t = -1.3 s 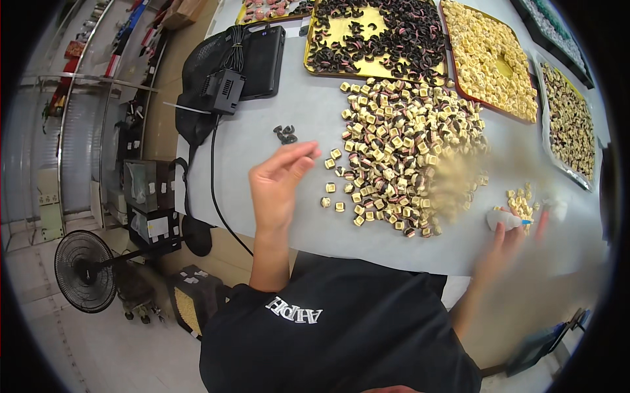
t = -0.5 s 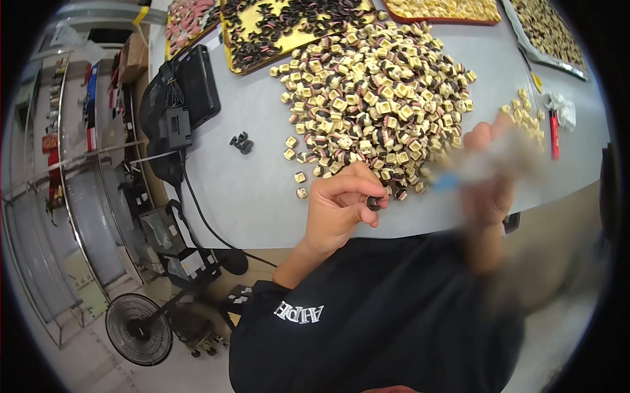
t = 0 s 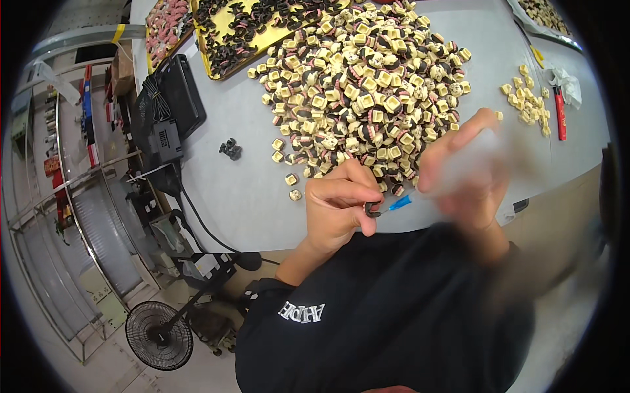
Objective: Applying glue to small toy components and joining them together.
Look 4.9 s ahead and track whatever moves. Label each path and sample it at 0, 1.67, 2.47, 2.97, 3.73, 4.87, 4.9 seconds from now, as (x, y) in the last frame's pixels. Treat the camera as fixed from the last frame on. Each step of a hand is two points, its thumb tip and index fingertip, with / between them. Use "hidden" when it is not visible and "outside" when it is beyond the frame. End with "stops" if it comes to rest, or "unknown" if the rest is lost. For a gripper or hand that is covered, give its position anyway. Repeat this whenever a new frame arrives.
glue bottle with blue nozzle: (463, 171) (453, 176) (495, 138) (492, 146) stops
black curved toy piece: (371, 210) (367, 212) (366, 199) (359, 211) (359, 224) (342, 218) (337, 219)
cream toy head piece: hidden hidden hidden hidden (382, 224) (346, 225) (340, 226)
left hand: (369, 241)/(376, 199) (370, 239)/(370, 199) (367, 222)/(366, 189) (363, 231)/(361, 198) (365, 244)/(358, 215) (366, 235)/(359, 198) (357, 237)/(356, 201)
right hand: (489, 180)/(456, 141) (479, 190)/(457, 143) (492, 149)/(508, 133) (499, 130)/(490, 116) (385, 227)/(389, 210) (383, 207)/(374, 209) (387, 206)/(376, 209)

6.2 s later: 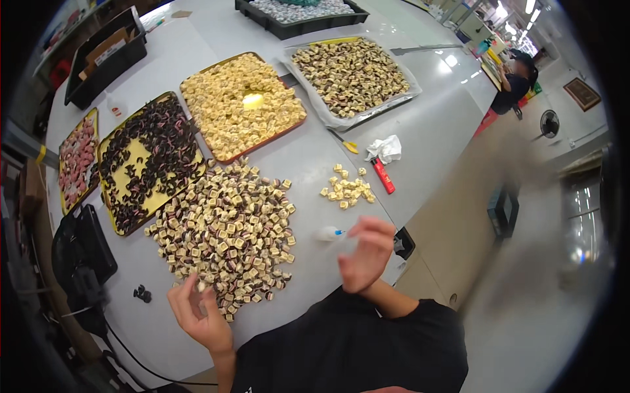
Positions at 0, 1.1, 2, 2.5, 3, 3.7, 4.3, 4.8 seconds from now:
glue bottle with blue nozzle: (329, 234) (340, 224) (302, 277) (300, 272) (293, 274) (294, 272) stops
black curved toy piece: hidden hidden (243, 323) (250, 319) (255, 315) stops
left hand: (209, 293)/(192, 282) (154, 297)/(149, 295) (246, 327)/(226, 319) (255, 324)/(233, 314) (262, 320)/(237, 310) (265, 320)/(236, 313) unknown
right hand: (333, 262)/(357, 235) (334, 230)/(336, 213) (308, 287)/(303, 254) (316, 273)/(297, 250) (298, 277)/(286, 258) stops

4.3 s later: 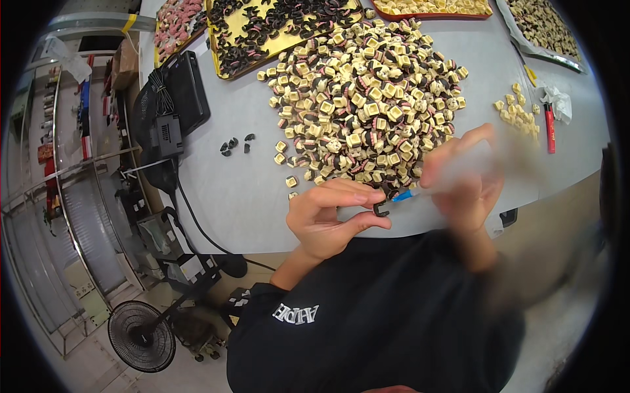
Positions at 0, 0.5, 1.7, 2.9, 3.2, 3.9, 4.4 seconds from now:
glue bottle with blue nozzle: (463, 169) (462, 168) (490, 149) (495, 168) stops
black curved toy piece: (378, 210) (378, 210) (367, 187) (365, 208) (362, 215) (378, 202) (379, 204)
cream toy head piece: hidden hidden hidden (407, 216) (376, 213) (385, 206) (387, 206)
right hand: (475, 181)/(460, 148) (474, 178)/(459, 148) (492, 158)/(517, 138) (407, 227)/(405, 216) (382, 216)/(379, 196) (387, 208)/(368, 188) (393, 210)/(376, 186)

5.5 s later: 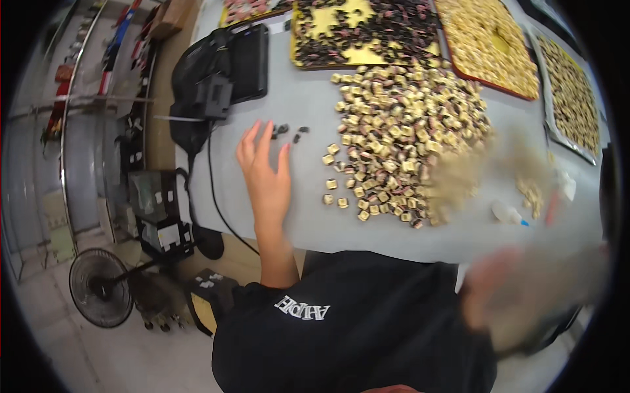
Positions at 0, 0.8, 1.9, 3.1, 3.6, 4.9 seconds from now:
glue bottle with blue nozzle: (507, 213) (507, 213) (480, 205) (475, 202) (480, 201) (496, 193)
black curved toy piece: hidden (282, 147) (412, 210) (419, 212) (422, 213) (413, 205)
left hand: (283, 147)/(276, 130) (287, 149)/(278, 134) (413, 219)/(411, 183) (421, 220)/(422, 190) (425, 222)/(426, 191) (411, 213)/(416, 182)
right hand: (507, 273)/(518, 271) (503, 227)/(524, 216) (497, 209)/(483, 190) (488, 204)/(477, 189) (493, 204)/(483, 189) (527, 205)/(538, 199)

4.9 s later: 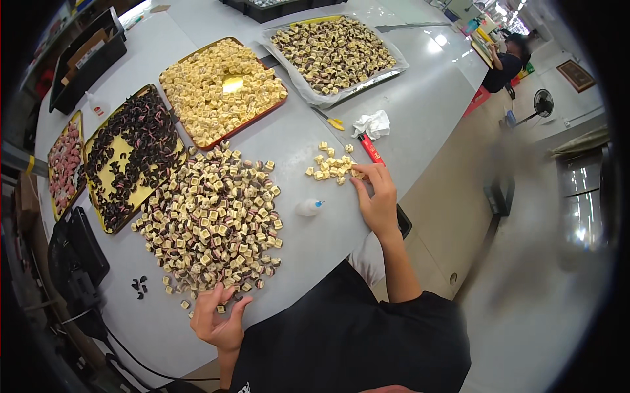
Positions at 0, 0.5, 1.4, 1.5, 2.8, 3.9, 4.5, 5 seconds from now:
black curved toy piece: (237, 297) (240, 302) (247, 316) (246, 315) (234, 309) (208, 302) (204, 303) hidden
cream toy head piece: hidden (346, 219) (259, 307) (259, 307) (238, 307) (205, 306) (198, 306) (203, 333)
left hand: (246, 298)/(219, 284) (250, 302)/(223, 291) (260, 323)/(233, 299) (260, 323)/(233, 299) (251, 321)/(229, 300) (216, 319)/(204, 297) (198, 306)/(195, 293) (206, 337)/(208, 316)
right hand: (356, 182)/(360, 167) (342, 224)/(345, 210) (262, 312)/(255, 308) (263, 311)/(255, 307) (252, 308)/(244, 310) (256, 289)/(246, 293) unknown

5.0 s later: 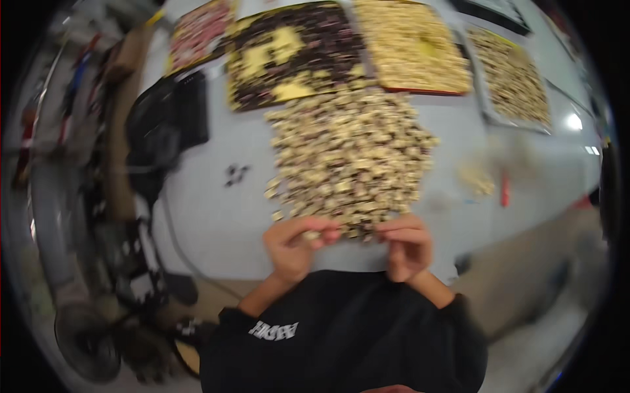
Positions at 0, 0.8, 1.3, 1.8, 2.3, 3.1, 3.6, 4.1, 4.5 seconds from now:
glue bottle with blue nozzle: (450, 195) (450, 195) (451, 194) (451, 193) (446, 197) (434, 205) stops
black curved toy piece: hidden hidden (237, 174) (268, 197) (309, 209) (374, 227) stops
left hand: (321, 241)/(323, 223) (249, 192)/(234, 175) (239, 181)/(232, 179) (272, 200)/(259, 195) (383, 263)/(387, 249) (381, 246)/(372, 211) (378, 254)/(370, 215) unknown
right hand: (390, 237)/(388, 235) (449, 270)/(457, 263) (491, 231)/(512, 215) (453, 206)/(468, 190) (477, 206)/(466, 195) (460, 202)/(436, 188) (453, 204)/(432, 189) stops

